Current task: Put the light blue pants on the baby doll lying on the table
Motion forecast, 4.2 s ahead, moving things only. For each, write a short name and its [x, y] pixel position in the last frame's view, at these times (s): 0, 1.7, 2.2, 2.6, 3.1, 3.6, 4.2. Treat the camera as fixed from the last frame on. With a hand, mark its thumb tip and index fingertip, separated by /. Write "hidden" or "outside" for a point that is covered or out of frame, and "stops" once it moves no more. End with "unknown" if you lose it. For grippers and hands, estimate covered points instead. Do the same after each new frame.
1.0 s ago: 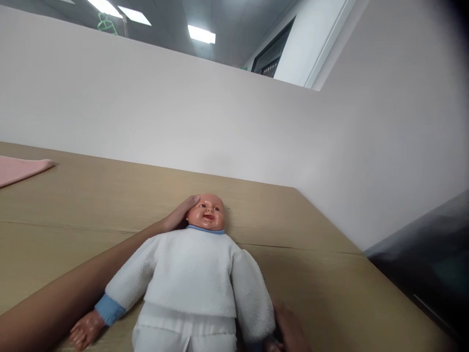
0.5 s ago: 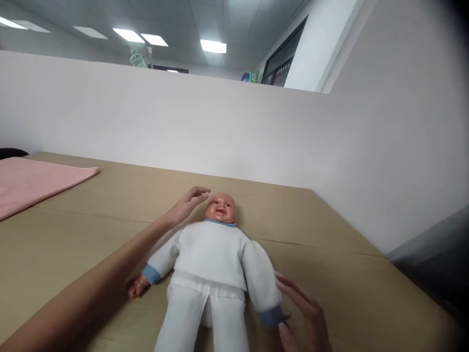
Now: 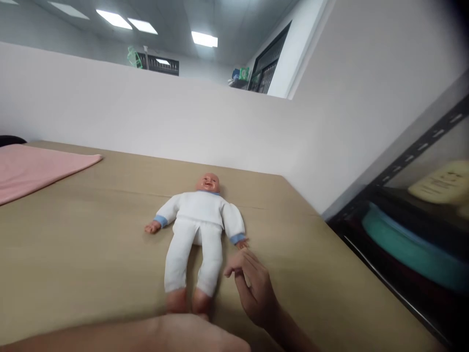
right hand: [240, 272]/[231, 284] outside outside outside outside outside outside

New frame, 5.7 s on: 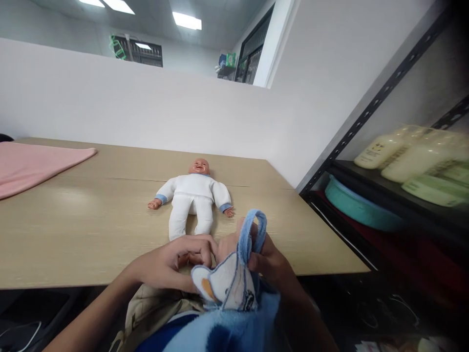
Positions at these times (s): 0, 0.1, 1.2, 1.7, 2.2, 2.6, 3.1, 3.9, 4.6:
light blue baby pants: [231, 308] [230, 308] [220, 300] [195, 305] [189, 308] [185, 320] [187, 313] [186, 266] [190, 255]
left hand: [208, 293]/[205, 273] [207, 275]/[197, 268] [193, 309]/[203, 281] [177, 304]/[186, 294] [170, 295]/[187, 278] [160, 303]/[181, 294] [149, 300]/[182, 294] [169, 263]/[167, 248] [171, 245]/[173, 233]

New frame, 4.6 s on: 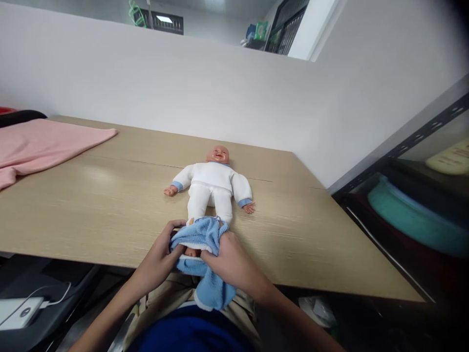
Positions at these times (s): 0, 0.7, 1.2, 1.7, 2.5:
light blue baby pants: [205, 251] [207, 235] [209, 228] [214, 229] [225, 240]
left hand: [186, 238]/[188, 225] [188, 224]/[191, 216] [190, 232]/[191, 222] [190, 204]/[185, 204] [215, 224]/[222, 220]
right hand: [201, 249]/[191, 233] [202, 242]/[207, 223] unknown

